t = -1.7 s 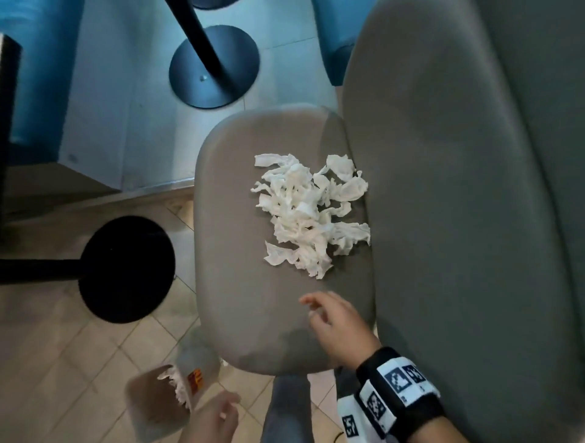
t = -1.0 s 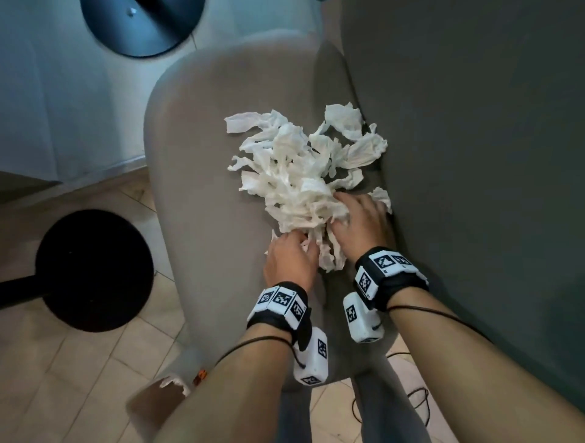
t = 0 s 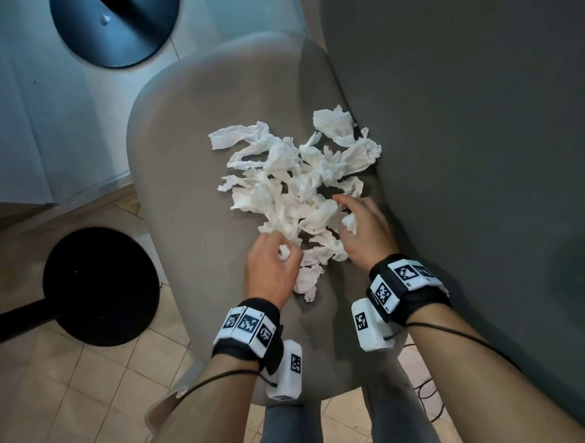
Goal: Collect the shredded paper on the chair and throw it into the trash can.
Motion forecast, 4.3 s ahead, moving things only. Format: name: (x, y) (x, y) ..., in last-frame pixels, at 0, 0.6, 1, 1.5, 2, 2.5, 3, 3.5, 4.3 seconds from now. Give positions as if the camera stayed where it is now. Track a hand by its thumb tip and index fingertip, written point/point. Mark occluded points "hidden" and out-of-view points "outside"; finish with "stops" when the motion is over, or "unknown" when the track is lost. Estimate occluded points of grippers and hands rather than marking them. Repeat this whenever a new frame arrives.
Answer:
small wad of white paper shreds: (284, 245) (257, 254) (255, 272) (273, 339) outside outside outside outside hidden
bunch of white paper shreds: (347, 227) (357, 241) (367, 265) (375, 290) (369, 361) outside outside outside hidden
left hand: (296, 242)/(289, 253) (242, 265)/(254, 252) (248, 276)/(246, 279) (277, 317)/(268, 326) outside outside outside outside outside
right hand: (343, 226)/(334, 197) (360, 230)/(368, 244) (381, 250)/(372, 242) (344, 275)/(352, 259) (359, 354)/(339, 361) outside outside outside outside/(159, 432)

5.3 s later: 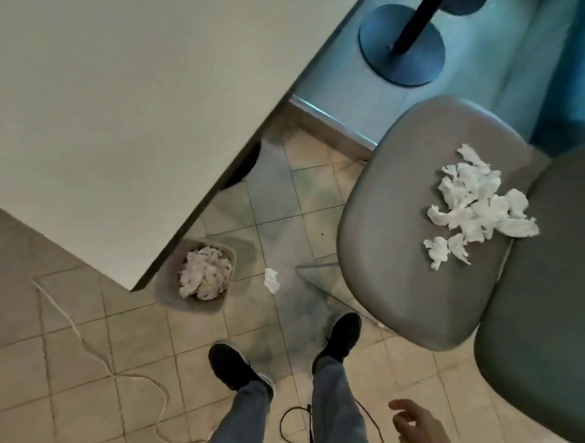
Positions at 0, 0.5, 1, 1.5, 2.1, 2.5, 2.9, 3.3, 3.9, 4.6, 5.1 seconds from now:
handful of white paper strips: (452, 196) (452, 196) (452, 196) (433, 215) (427, 214) (433, 197) (428, 189) (446, 162) (456, 146) (457, 158) (441, 187)
handful of crumpled white paper: (498, 221) (498, 221) (498, 221) (451, 241) (476, 229) (465, 218) (490, 237) (488, 222) (490, 222) (480, 236) (468, 271)

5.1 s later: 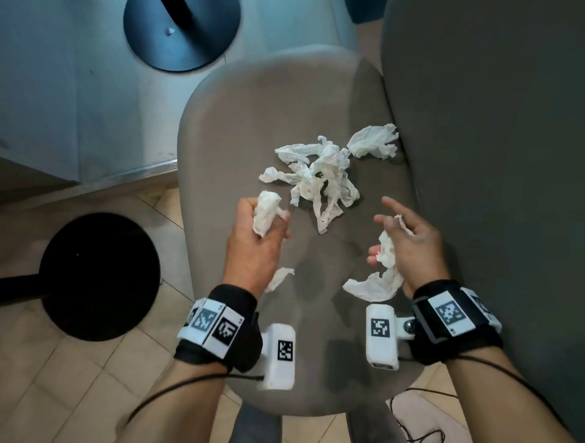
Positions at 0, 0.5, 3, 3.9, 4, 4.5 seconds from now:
handful of white paper strips: (268, 215) (279, 393) hidden hidden hidden hidden
handful of crumpled white paper: (382, 269) (389, 362) hidden hidden hidden hidden
left hand: (286, 210)/(277, 213) (251, 371)/(289, 370) unknown
right hand: (386, 217)/(382, 198) (376, 251)/(405, 296) unknown

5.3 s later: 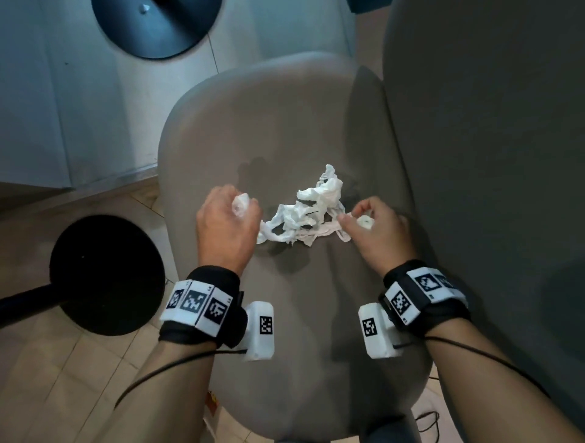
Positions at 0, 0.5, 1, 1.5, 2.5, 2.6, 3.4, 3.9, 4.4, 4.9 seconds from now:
tangle of white paper shreds: (309, 215) (321, 208) (348, 197) (351, 216) (389, 269) (387, 275) (296, 318) (281, 397) outside outside
left hand: (253, 197)/(244, 213) (258, 223)/(252, 232) (335, 211)/(325, 186) (300, 227)/(298, 232) (365, 264)/(368, 264) (350, 265)/(350, 269) (220, 368)/(234, 343) outside outside outside
right hand: (340, 214)/(356, 221) (368, 227)/(369, 225) (352, 199)/(364, 192) (382, 212)/(382, 223) (411, 279)/(428, 279) (412, 280)/(427, 279) (353, 306)/(349, 298) (273, 368)/(280, 374) outside outside

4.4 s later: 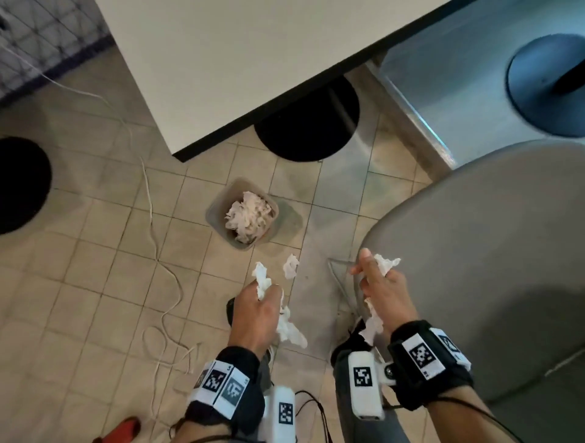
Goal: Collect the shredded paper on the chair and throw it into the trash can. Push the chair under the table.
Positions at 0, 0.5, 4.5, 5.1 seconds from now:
tangle of white paper shreds: (324, 301) (201, 281) hidden hidden
left hand: (277, 290)/(280, 301) (170, 273)/(177, 284) unknown
right hand: (366, 249)/(353, 275) (229, 256)/(231, 267) unknown

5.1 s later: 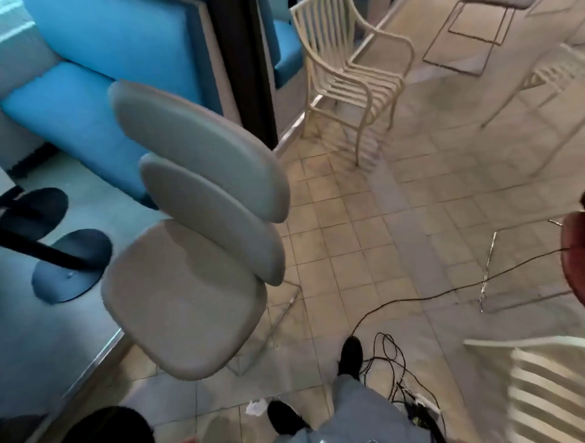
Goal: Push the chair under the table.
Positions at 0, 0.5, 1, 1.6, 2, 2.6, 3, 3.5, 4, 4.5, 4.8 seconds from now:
grey padded chair: (201, 233) (201, 233) (201, 233) (201, 233) (201, 233) (201, 233) (201, 233) (201, 233) (181, 229) (154, 266) (137, 282)

